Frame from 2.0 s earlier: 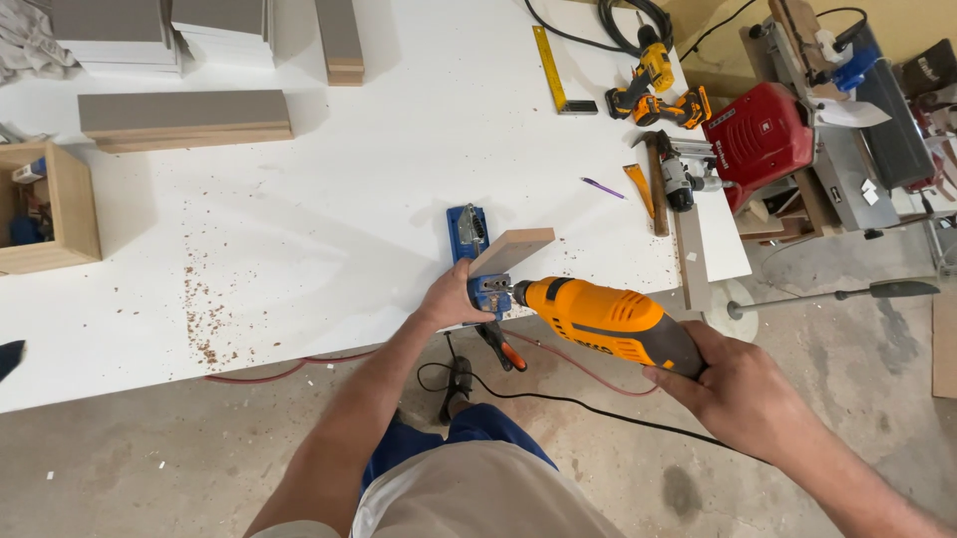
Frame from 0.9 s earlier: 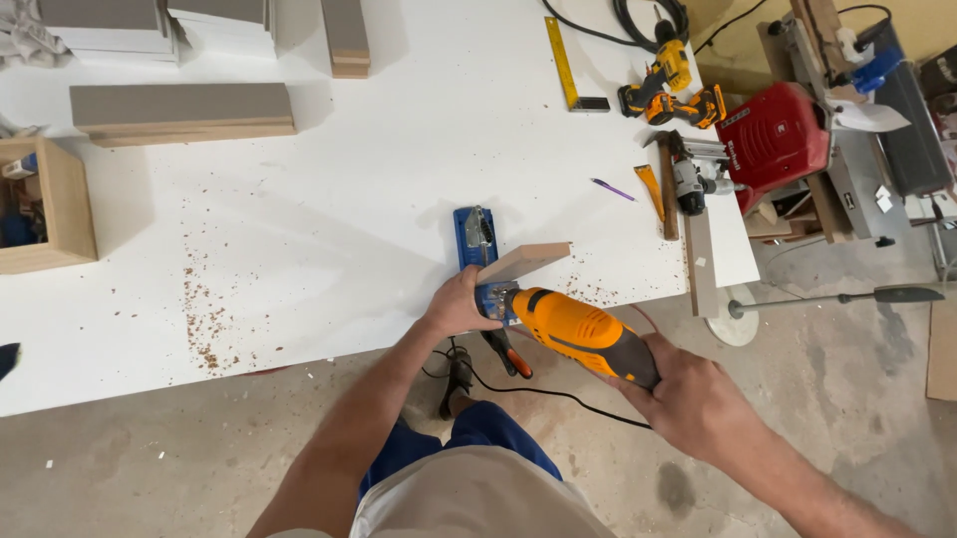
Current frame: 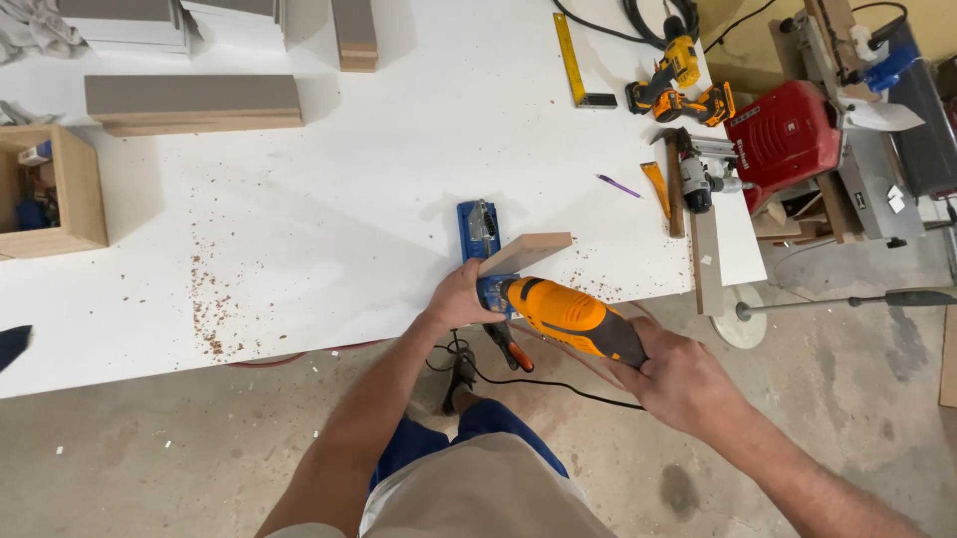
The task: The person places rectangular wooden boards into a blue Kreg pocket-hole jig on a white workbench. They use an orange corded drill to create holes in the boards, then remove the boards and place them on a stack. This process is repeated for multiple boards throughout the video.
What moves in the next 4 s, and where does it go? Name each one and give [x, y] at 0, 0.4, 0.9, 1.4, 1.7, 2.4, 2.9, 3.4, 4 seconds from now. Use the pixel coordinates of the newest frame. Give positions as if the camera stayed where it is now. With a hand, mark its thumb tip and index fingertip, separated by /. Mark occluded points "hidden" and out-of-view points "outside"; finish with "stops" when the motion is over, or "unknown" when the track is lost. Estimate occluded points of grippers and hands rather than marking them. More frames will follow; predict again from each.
orange corded drill: [568, 317] [671, 346] [702, 292] [603, 215] [598, 206] stops
gray-faced rectangular wooden board: [522, 253] [518, 250] [506, 249] [473, 265] [473, 265] [491, 260] [486, 256] [294, 384] [308, 481]
black-handled clamp lever of the blue jig: [487, 223] [487, 223] [487, 223] [487, 223] [487, 223] [487, 223] [476, 197] [490, 189] [490, 189]
left hand: [506, 320]/[487, 267] [504, 319]/[484, 265] [502, 313]/[482, 260] [457, 313]/[451, 316] [409, 375]/[396, 390] [512, 263]/[501, 251] [498, 266]/[491, 251] [287, 409]/[298, 401] [273, 470]/[288, 451]
right hand: [610, 367]/[627, 337] [750, 417]/[762, 376] [720, 336]/[703, 324] [618, 242]/[604, 240] [614, 233]/[599, 232] [540, 218]/[545, 217] [466, 188]/[466, 199] [512, 231]/[464, 262] [409, 406]/[354, 505]

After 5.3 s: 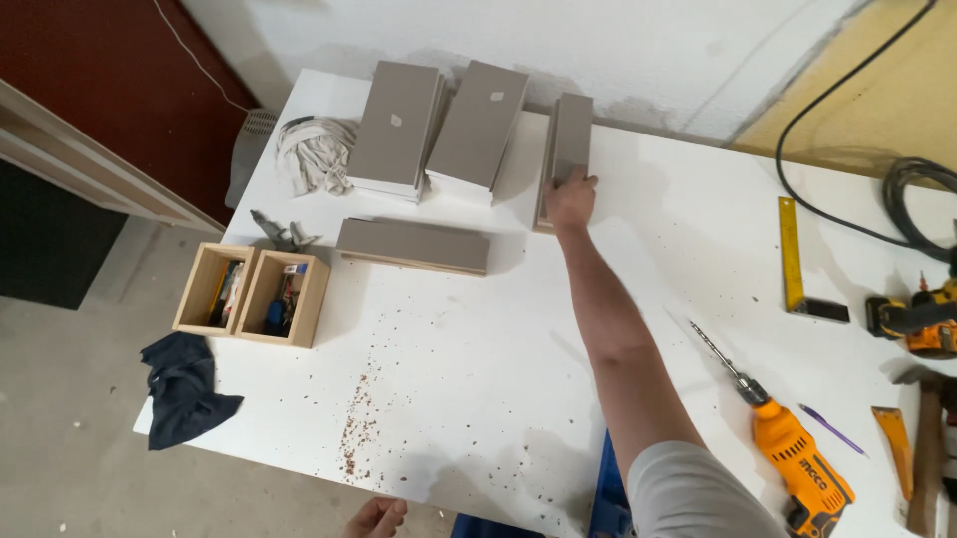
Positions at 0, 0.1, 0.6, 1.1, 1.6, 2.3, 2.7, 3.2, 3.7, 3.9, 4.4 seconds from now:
gray-faced rectangular wooden board: [571, 149] [575, 139] [568, 180] stops
gray-faced rectangular wooden board: [413, 242] [413, 242] [404, 241] [391, 327] outside [569, 513] [433, 487] outside [434, 507] [471, 472] [670, 500]
left hand: [402, 493]/[401, 509] [403, 484]/[404, 498] [403, 487]/[397, 509] [397, 530]/[405, 519] outside outside outside/[460, 521] outside/[433, 511] [472, 530]/[461, 492] [543, 506]/[543, 472] [648, 510]/[656, 493]
right hand: [553, 181]/[581, 167] [553, 179]/[581, 165] [429, 271]/[439, 226] [449, 365]/[461, 323] outside outside [690, 498]/[694, 525] [696, 525]/[698, 537] [681, 513]/[663, 510] [691, 520]/[684, 516] [679, 519]/[673, 496]

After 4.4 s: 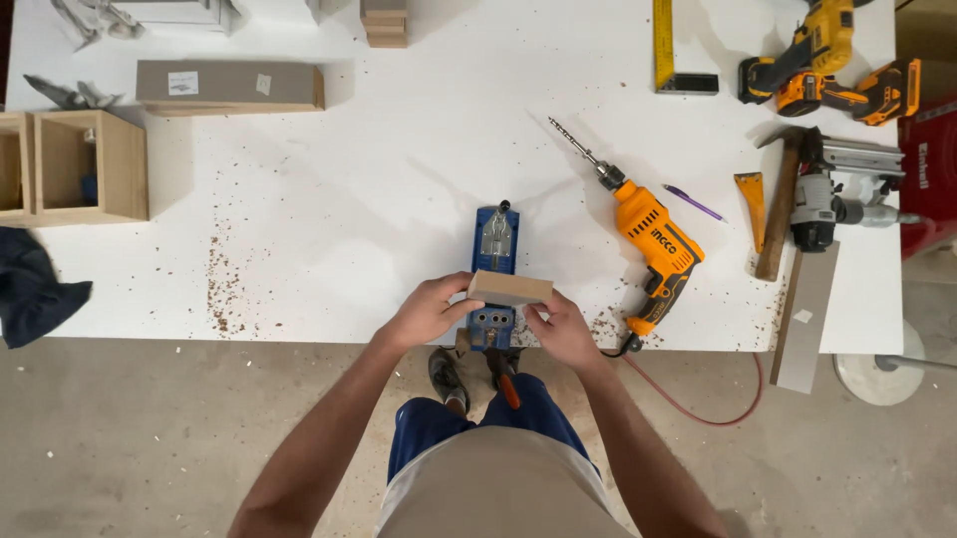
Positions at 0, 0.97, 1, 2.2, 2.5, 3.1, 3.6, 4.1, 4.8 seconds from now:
gray-faced rectangular wooden board: [508, 290] [499, 283] [500, 284] [497, 292] [498, 292] [500, 295] [497, 290] [486, 289] [486, 307]
black-handled clamp lever of the blue jig: [504, 208] [504, 208] [504, 208] [499, 213] [490, 233] [490, 235] [493, 240] [498, 250] [498, 250]
left hand: [479, 299]/[486, 282] [490, 328]/[485, 278] [490, 329]/[485, 278] [491, 332]/[491, 293] [491, 333]/[491, 292] [493, 333]/[492, 293] [490, 336]/[491, 297] [488, 338]/[483, 300] [509, 344]/[486, 326]
right hand: [528, 309]/[522, 290] [501, 328]/[507, 293] [501, 328]/[507, 293] [492, 202]/[490, 204] [481, 226]/[481, 243] [483, 232]/[479, 230] [481, 246]/[476, 236] [635, 270]/[675, 278] [662, 268]/[642, 271]

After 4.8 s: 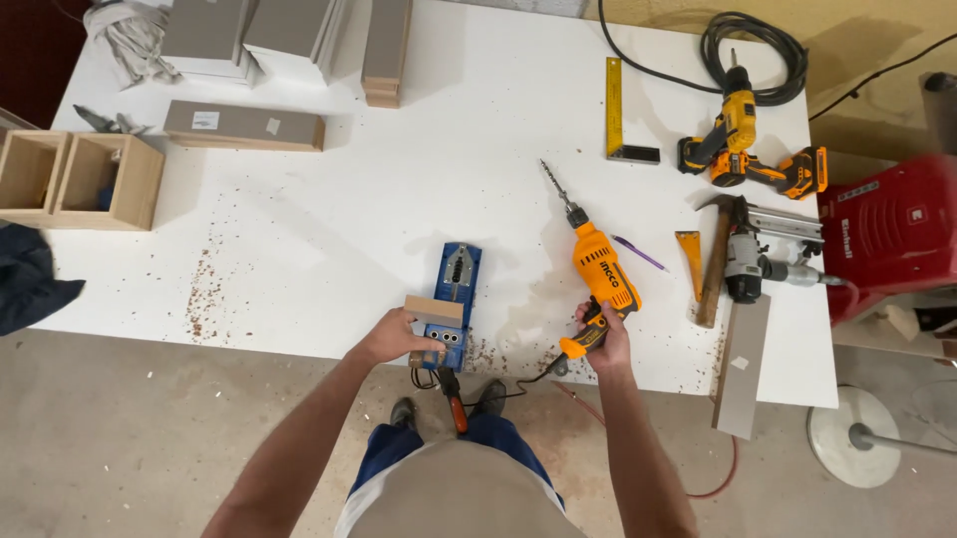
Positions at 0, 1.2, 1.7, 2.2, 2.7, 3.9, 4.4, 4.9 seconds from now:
orange corded drill: [603, 271] [449, 476] [423, 449] [397, 423] [404, 409] [416, 394] [407, 419] [440, 463]
gray-faced rectangular wooden board: [434, 312] [470, 305] [474, 306] [482, 305] [480, 310] [483, 317] [481, 310] [477, 307]
left hand: [451, 348]/[433, 332] [437, 375]/[439, 315] stops
right hand: [606, 299]/[590, 303] outside [470, 537]/[510, 499] [442, 508]/[488, 468] [440, 488]/[486, 453] [453, 461]/[486, 442] [459, 491]/[488, 457] outside/[530, 517]

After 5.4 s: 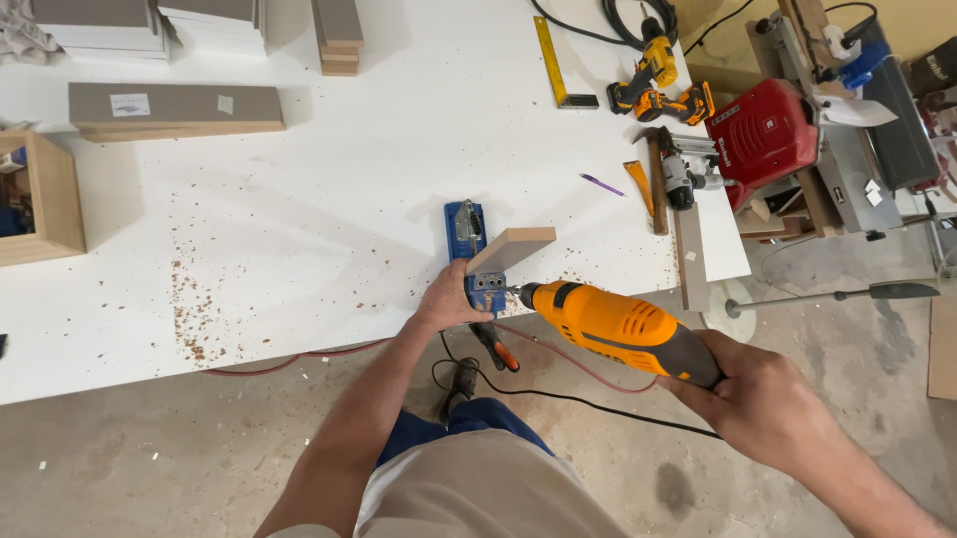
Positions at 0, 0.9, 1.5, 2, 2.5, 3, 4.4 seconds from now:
orange corded drill: [613, 326] [585, 316] [575, 321] [562, 313] [594, 311] [719, 347] [588, 194]
left hand: [493, 317]/[472, 266] [494, 320]/[473, 269] [494, 320]/[474, 270] [493, 321]/[474, 270] [495, 318]/[473, 266] [499, 312]/[475, 261] [498, 273]/[457, 228]
right hand: [672, 382]/[677, 343] [636, 366]/[642, 336] [627, 370]/[632, 341] [614, 354]/[622, 330] [668, 360]/[645, 308] [747, 395]/[744, 387] [605, 216]/[599, 240]

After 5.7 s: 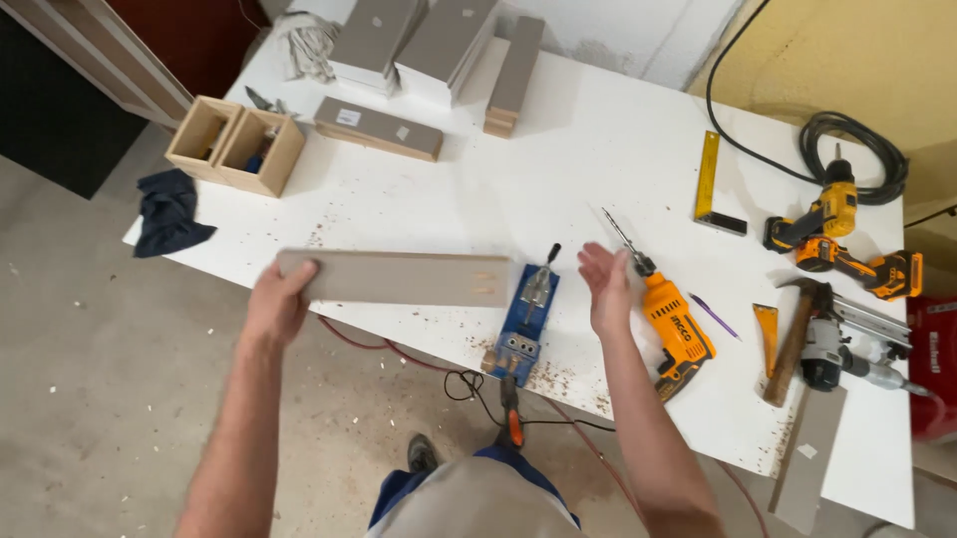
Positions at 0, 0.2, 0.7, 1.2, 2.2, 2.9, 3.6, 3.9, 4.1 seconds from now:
gray-faced rectangular wooden board: [395, 278] [336, 301] [330, 312] [372, 330] [359, 298] [349, 282] [332, 287] [471, 288] [543, 315]
left hand: [327, 262]/[327, 258] [296, 335]/[318, 342] [301, 353]/[323, 358] [382, 393]/[382, 353] [381, 318]/[378, 292] [381, 309]/[378, 283] [396, 310]/[396, 295] [493, 300]/[497, 289] [514, 309]/[521, 298]
right hand: [623, 250]/[589, 242] [551, 278]/[494, 281] [375, 332]/[358, 306] [372, 363]/[394, 365] [553, 353]/[550, 357] [525, 326]/[527, 330] [550, 318]/[554, 331] [548, 339]/[548, 319] [546, 354]/[551, 333]

